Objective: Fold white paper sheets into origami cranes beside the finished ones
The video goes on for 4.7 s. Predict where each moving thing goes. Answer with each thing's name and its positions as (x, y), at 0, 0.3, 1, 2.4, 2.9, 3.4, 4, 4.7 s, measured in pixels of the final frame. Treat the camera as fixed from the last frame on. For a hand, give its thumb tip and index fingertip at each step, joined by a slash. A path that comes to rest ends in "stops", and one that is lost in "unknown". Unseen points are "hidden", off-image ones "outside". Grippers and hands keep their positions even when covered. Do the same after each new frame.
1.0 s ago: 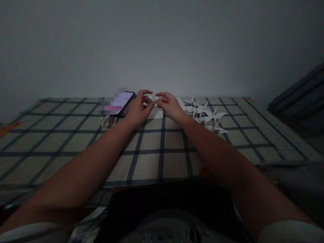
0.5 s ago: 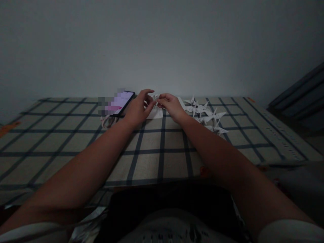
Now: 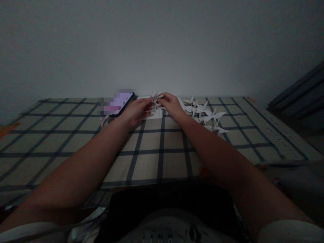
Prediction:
left hand: (155, 97)/(154, 102) (156, 100)/(154, 102) (157, 103)/(155, 102) (155, 99)/(150, 98) stops

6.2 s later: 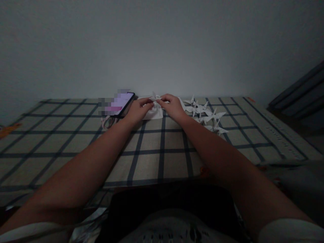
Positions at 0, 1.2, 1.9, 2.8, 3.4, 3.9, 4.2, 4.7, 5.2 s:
left hand: (155, 103)/(156, 101) (152, 95)/(151, 99) (149, 99)/(149, 99) (154, 96)/(153, 99) (156, 101)/(153, 103) (156, 100)/(150, 99) (153, 95)/(150, 103) (153, 96)/(151, 101) (157, 102)/(155, 103)
right hand: (157, 100)/(159, 103) (160, 93)/(160, 97) (158, 95)/(161, 100) (155, 97)/(160, 103) (156, 98)/(160, 104) (158, 95)/(160, 103) (161, 92)/(162, 98) (162, 91)/(163, 96) (158, 94)/(160, 100)

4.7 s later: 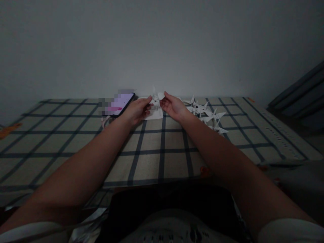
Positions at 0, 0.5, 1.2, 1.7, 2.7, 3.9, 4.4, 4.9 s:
white origami crane: (156, 99) (155, 100) (156, 98) (156, 98) (155, 100) (154, 97) (153, 96) (175, 109)
left hand: (153, 96)/(151, 101) (157, 102)/(155, 103) (155, 99)/(152, 102) (153, 97)/(152, 98) (154, 101)/(152, 101) (144, 94)/(143, 95) (145, 97)/(145, 94) (170, 103)/(171, 103)
right hand: (162, 91)/(163, 96) (158, 94)/(160, 100) (160, 91)/(162, 97) (161, 90)/(160, 95) (157, 98)/(162, 103) (165, 96)/(165, 97) (162, 95)/(164, 87) (180, 110)/(179, 107)

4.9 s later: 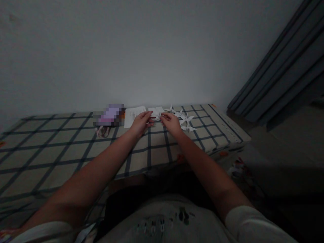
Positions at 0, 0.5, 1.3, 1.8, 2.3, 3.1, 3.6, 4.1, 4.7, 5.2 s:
white origami crane: (157, 117) (191, 131) (193, 123) (196, 123) (190, 129) stops
printed white paper sheet: (134, 115) (134, 115) (134, 115) (134, 115) (134, 115) (137, 116) (140, 116) (132, 113) (135, 109) (135, 111)
left hand: (152, 113)/(153, 113) (187, 133)/(187, 129) (196, 128)/(195, 124) (195, 127)/(196, 121) (158, 118)/(160, 113) (136, 117)/(138, 111) (135, 115)/(136, 111) (122, 104)/(133, 104) (134, 110)/(138, 109) (138, 113)/(138, 111)
right hand: (160, 118)/(159, 115) (196, 134)/(194, 131) (197, 126)/(194, 123) (201, 126)/(197, 121) (160, 115)/(155, 111) (138, 123)/(140, 121) (146, 116)/(145, 115) (142, 119)/(139, 118) (140, 111)/(143, 117) (142, 111)/(143, 112)

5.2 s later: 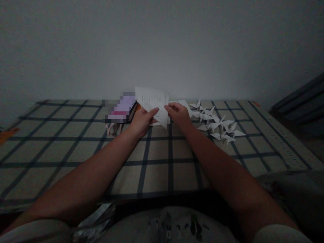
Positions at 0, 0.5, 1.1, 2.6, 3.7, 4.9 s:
left hand: (159, 109)/(158, 105) (159, 109)/(157, 106) (159, 110)/(157, 106) (147, 101)/(145, 103) (159, 110)/(157, 114) (158, 110)/(156, 115)

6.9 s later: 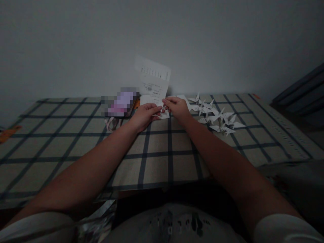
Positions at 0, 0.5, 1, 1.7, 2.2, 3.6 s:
printed white paper sheet: (154, 84) (158, 80) (158, 80) (151, 89) (154, 94) (155, 99)
left hand: (163, 107)/(158, 111) (160, 108)/(161, 108) (165, 109)/(161, 108) (156, 102)/(153, 108) (157, 101)/(155, 105) (142, 91)/(145, 97)

